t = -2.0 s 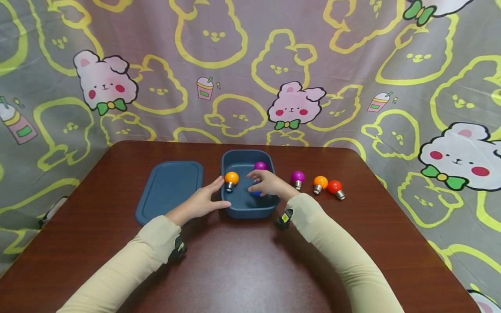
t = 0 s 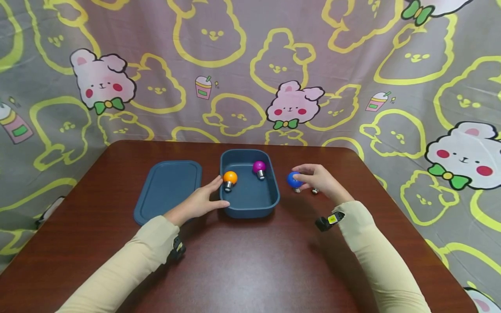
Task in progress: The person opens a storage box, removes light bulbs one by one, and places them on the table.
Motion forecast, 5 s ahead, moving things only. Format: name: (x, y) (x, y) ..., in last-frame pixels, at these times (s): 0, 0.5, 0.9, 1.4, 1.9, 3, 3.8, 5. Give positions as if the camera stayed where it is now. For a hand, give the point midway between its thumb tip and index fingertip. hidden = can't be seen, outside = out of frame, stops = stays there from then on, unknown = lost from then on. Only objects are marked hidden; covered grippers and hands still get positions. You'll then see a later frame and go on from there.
blue light bulb: (295, 181) (302, 196) (301, 198) (299, 201) stops
right hand: (292, 174) (297, 190) (296, 192) (294, 194) (292, 196) (292, 195) (274, 164) (229, 171)

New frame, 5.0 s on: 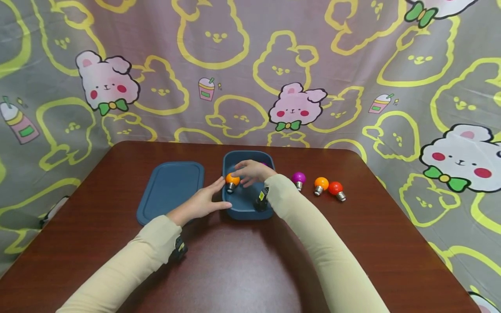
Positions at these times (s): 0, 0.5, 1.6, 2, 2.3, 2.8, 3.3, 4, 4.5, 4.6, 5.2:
orange light bulb: (233, 181) (232, 183) (288, 146) (315, 145) (332, 151) (352, 169) (357, 191) (358, 196) (356, 196) stops
right hand: (232, 172) (229, 178) (288, 139) (316, 138) (335, 145) (355, 163) (357, 185) stops

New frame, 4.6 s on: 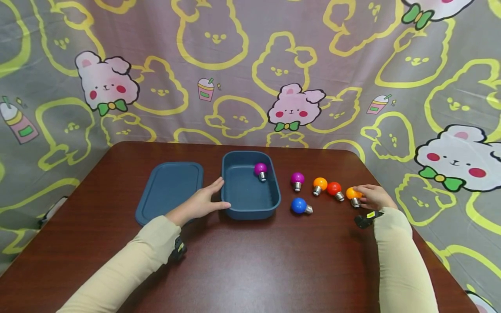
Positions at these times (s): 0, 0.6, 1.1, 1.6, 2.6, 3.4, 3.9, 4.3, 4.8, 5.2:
purple light bulb: (261, 170) (261, 170) (261, 170) (261, 170) (261, 170) (257, 171) (257, 179) (254, 173) (280, 156) (305, 163)
right hand: (357, 189) (355, 188) (355, 184) (340, 150) (257, 155) (250, 165) (252, 176) (249, 168) (277, 150) (305, 158)

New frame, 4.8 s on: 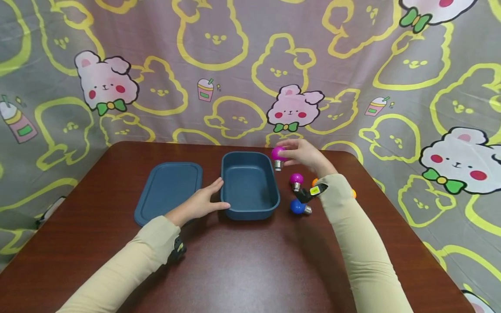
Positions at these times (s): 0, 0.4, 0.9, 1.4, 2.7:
purple light bulb: (279, 156) (304, 164) (322, 187) (325, 203) hidden
right hand: (276, 151) (304, 159) (322, 182) (323, 197) unknown

